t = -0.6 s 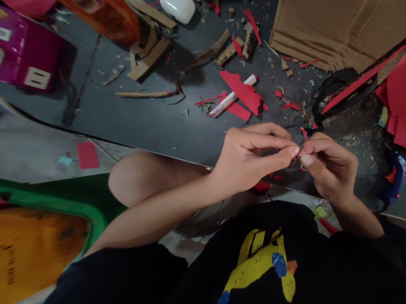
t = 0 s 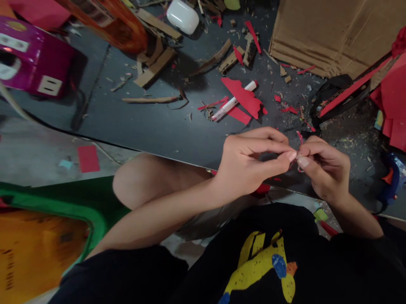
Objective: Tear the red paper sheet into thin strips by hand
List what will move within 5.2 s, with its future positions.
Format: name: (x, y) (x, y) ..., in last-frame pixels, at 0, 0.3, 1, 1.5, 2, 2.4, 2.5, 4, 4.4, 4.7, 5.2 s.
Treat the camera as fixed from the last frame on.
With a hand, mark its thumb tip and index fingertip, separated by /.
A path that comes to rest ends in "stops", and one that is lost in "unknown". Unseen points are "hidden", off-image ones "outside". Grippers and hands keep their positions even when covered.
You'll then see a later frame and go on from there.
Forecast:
thin torn red paper strip: (298, 155) (297, 153) (298, 148) (292, 150) (292, 152) (293, 152) (293, 152) (294, 143) (296, 146) (297, 150) (293, 152)
left hand: (293, 154)/(299, 159) (292, 153)/(297, 160) (293, 157)/(303, 162) (288, 153)/(293, 161) (289, 153)/(295, 164) (288, 150)/(290, 159) (287, 149)/(289, 158) (298, 142)/(291, 137) (296, 142)/(295, 142) (293, 147)/(293, 148) (291, 148)/(296, 154)
right hand: (295, 159)/(293, 162) (297, 159)/(292, 162) (295, 157)/(293, 156) (292, 153)/(289, 155) (291, 154)/(289, 156) (295, 152)/(293, 155) (296, 151)/(294, 154) (293, 152)/(288, 148) (297, 151)/(292, 153) (302, 152)/(292, 159) (303, 150)/(294, 161)

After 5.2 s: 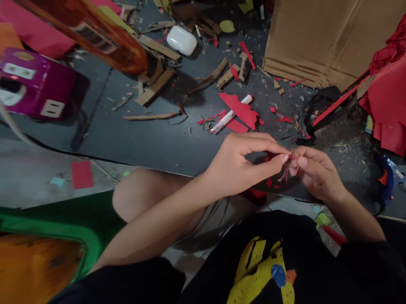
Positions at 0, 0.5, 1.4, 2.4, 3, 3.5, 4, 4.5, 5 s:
left hand: (287, 157)/(292, 163) (286, 157)/(287, 161) (285, 158)/(284, 165) (285, 159)/(287, 170) (284, 153)/(290, 162) (287, 161)/(290, 167) (284, 158)/(285, 167) stops
right hand: (298, 159)/(291, 169) (295, 153)/(292, 169) (289, 158)/(287, 168) (290, 165)/(288, 171) stops

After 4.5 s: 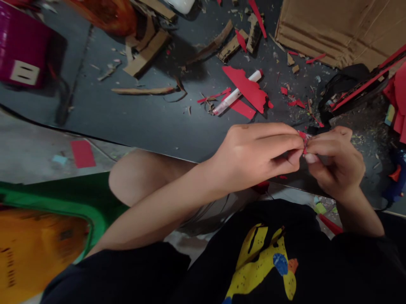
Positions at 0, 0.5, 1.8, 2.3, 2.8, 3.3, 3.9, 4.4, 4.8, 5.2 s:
left hand: (302, 147)/(299, 156) (300, 145)/(299, 156) (302, 133)/(297, 135) (305, 148)/(305, 152) (302, 144)/(303, 155) (300, 143)/(305, 153) (293, 145)/(294, 153) (298, 143)/(299, 157) (296, 142)/(298, 152) (305, 132)/(292, 146)
right hand: (304, 155)/(300, 160) (305, 157)/(301, 163) (309, 153)/(307, 155) (304, 153)/(302, 155) (302, 150)/(297, 152) (304, 150)/(299, 153) (299, 149)/(294, 149) (300, 151)/(296, 156) (303, 153)/(299, 157) (317, 150)/(310, 156)

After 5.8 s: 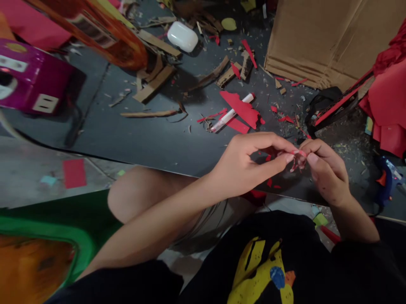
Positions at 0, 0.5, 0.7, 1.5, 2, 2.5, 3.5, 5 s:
thin torn red paper strip: (299, 157) (308, 169) (311, 169) (290, 171) (299, 162) (303, 174) (295, 173) (283, 167)
left hand: (291, 156)/(299, 156) (283, 174)/(297, 190) (286, 184)/(301, 197) (307, 167)/(309, 148) (298, 153)/(303, 147) (305, 176)/(304, 181) (302, 155)/(305, 163) (289, 158)/(285, 165)
right hand: (308, 156)/(300, 164) (311, 161)/(311, 173) (311, 162)/(312, 175) (284, 170)/(288, 175) (295, 163)/(295, 164) (297, 152)/(299, 150) (334, 149)/(335, 150) (292, 159)/(287, 163)

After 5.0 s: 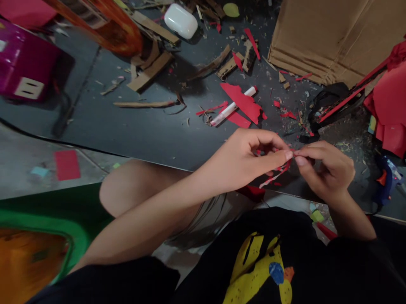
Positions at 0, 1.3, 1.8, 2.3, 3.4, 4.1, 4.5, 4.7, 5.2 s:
thin torn red paper strip: (285, 165) (281, 165) (288, 164) (293, 164) (293, 156) (291, 154) (293, 156) stops
left hand: (292, 155)/(288, 162) (285, 164)/(283, 172) (289, 166)/(290, 174) (292, 163)/(293, 170) (291, 158)/(294, 163) (291, 158)/(292, 173) (292, 157)/(296, 168) (290, 157)/(295, 169) (292, 159)/(295, 173)
right hand: (295, 157)/(290, 160) (289, 163)/(285, 172) (293, 162)/(291, 172) (296, 162)/(293, 168) (296, 158)/(291, 164) (293, 158)/(288, 161) (294, 157)/(288, 161) (293, 158)/(289, 161) (296, 156)/(290, 165)

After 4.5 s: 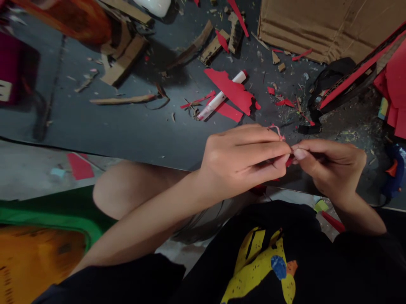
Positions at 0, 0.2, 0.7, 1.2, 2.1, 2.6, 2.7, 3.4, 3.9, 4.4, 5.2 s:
left hand: (288, 152)/(293, 164) (286, 152)/(292, 164) (288, 154)/(292, 169) (289, 149)/(294, 161) (294, 154)/(293, 161) (290, 149)/(292, 158) (290, 149)/(290, 159) (290, 147)/(288, 154) (288, 148)/(291, 154) (294, 155)/(301, 149) (291, 149)/(291, 153)
right hand: (291, 151)/(284, 155) (290, 152)/(285, 156) (294, 150)/(286, 160) (294, 151)/(288, 155) (292, 149)/(286, 159) (297, 151)/(297, 160) (303, 152)/(301, 158) (296, 155)/(289, 145) (296, 159)/(293, 154) (292, 154)/(289, 155) (307, 150)/(305, 140)

